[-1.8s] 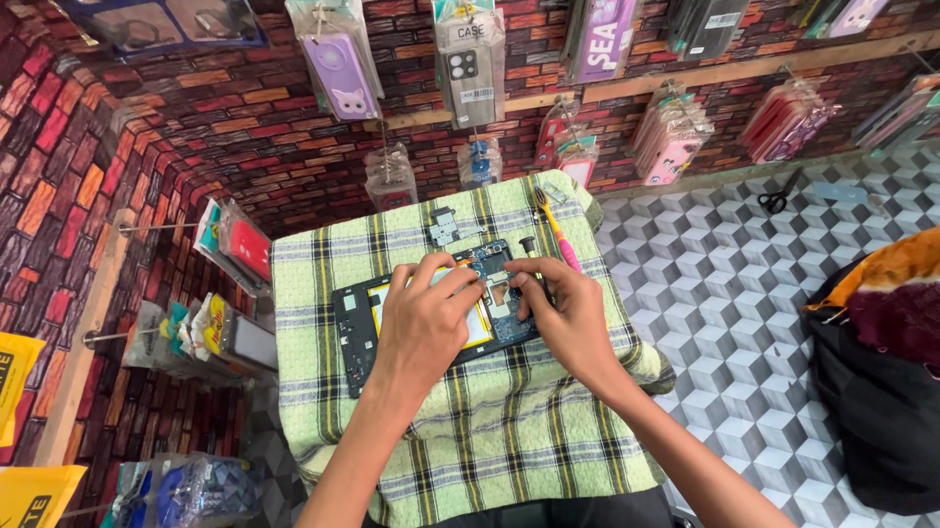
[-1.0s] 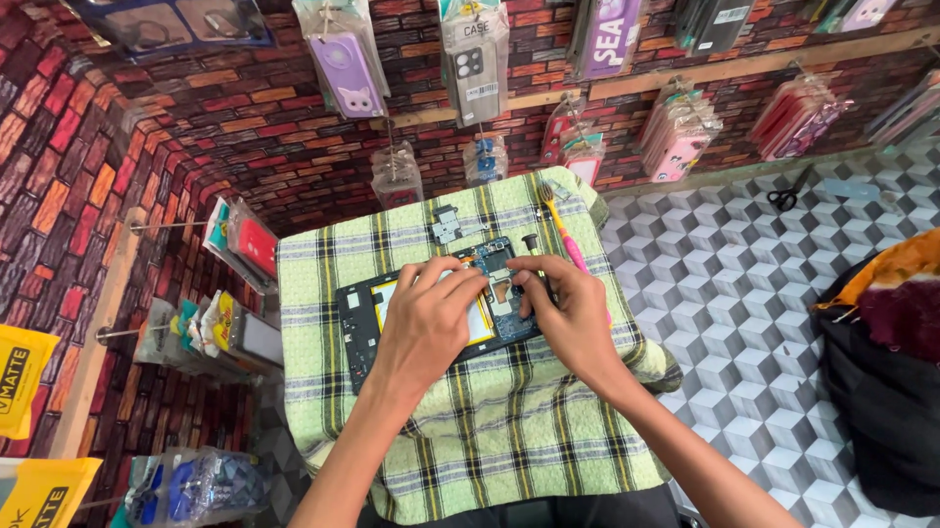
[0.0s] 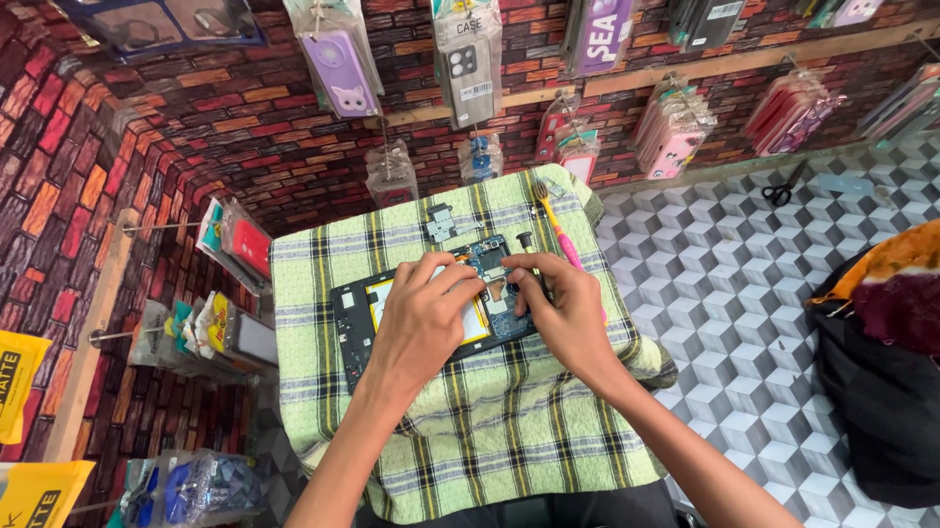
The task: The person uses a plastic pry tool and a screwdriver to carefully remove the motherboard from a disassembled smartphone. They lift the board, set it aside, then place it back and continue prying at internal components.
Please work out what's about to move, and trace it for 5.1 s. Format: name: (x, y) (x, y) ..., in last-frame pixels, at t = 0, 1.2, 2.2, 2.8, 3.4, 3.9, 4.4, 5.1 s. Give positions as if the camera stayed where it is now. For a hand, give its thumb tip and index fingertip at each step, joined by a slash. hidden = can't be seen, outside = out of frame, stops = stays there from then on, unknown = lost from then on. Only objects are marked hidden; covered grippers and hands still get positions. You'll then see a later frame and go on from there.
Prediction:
left hand: (461, 297)/(477, 284) (457, 302)/(480, 294) (467, 300)/(482, 296) (453, 294)/(476, 279) (458, 298)/(476, 285) (461, 296)/(477, 284) (448, 281)/(461, 254) (446, 287)/(466, 257)

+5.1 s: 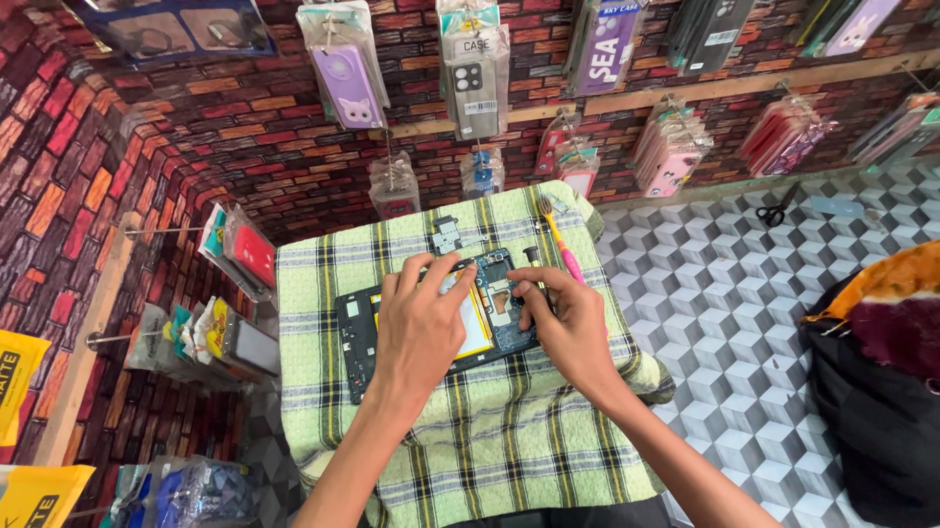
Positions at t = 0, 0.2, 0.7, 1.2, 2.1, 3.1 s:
small black screwdriver: (542, 285) (542, 287) (542, 286) (540, 287) (548, 275) (544, 243)
small silver metal shield plate: (445, 233) (445, 233) (445, 233) (445, 233) (445, 233) (492, 239)
right hand: (526, 291)/(512, 277) (526, 291)/(511, 277) (528, 292)/(512, 277) (525, 291)/(510, 278) (523, 273)/(510, 261) (518, 232)/(519, 242)

